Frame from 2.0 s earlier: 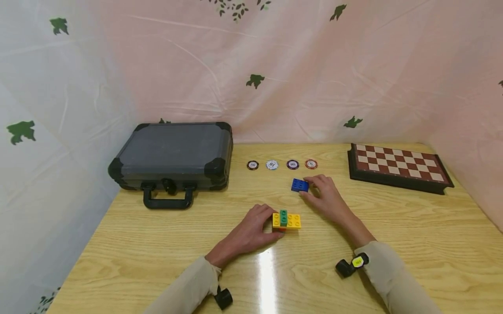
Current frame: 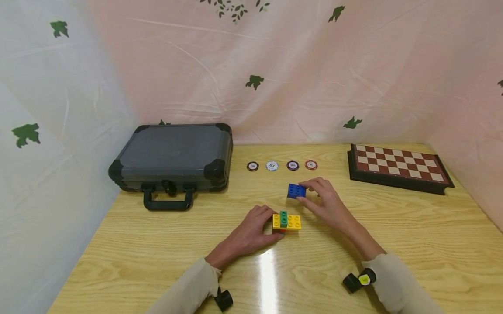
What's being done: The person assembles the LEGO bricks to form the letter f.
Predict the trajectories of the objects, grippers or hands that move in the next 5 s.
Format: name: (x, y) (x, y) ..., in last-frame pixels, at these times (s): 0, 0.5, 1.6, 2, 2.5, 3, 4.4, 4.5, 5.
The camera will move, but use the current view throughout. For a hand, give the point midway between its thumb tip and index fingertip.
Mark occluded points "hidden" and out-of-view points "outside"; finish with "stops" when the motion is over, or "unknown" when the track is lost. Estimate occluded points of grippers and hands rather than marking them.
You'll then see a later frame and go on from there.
blue curved LEGO brick: (296, 191) (293, 196) (292, 207) (293, 211) stops
right hand: (300, 192) (298, 197) (298, 208) (297, 211) (296, 213) stops

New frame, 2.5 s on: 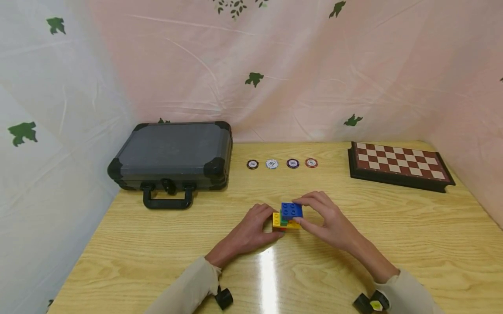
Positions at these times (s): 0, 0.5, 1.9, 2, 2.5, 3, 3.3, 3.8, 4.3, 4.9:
right hand: (296, 212) (295, 214) (293, 214) (293, 214) (294, 214) (294, 216) (292, 216) (294, 217) (295, 216) (298, 223)

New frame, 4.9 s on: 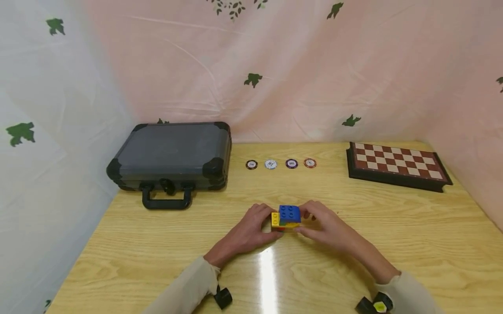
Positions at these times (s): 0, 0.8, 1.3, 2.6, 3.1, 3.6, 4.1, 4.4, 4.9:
blue curved LEGO brick: (290, 215) (289, 214) (289, 210) (288, 188) stops
yellow, green and red LEGO assembly: (284, 225) (283, 225) (282, 222) (284, 204) stops
left hand: (281, 225) (273, 221) (272, 218) (276, 202) stops
right hand: (297, 223) (297, 223) (297, 220) (296, 202) stops

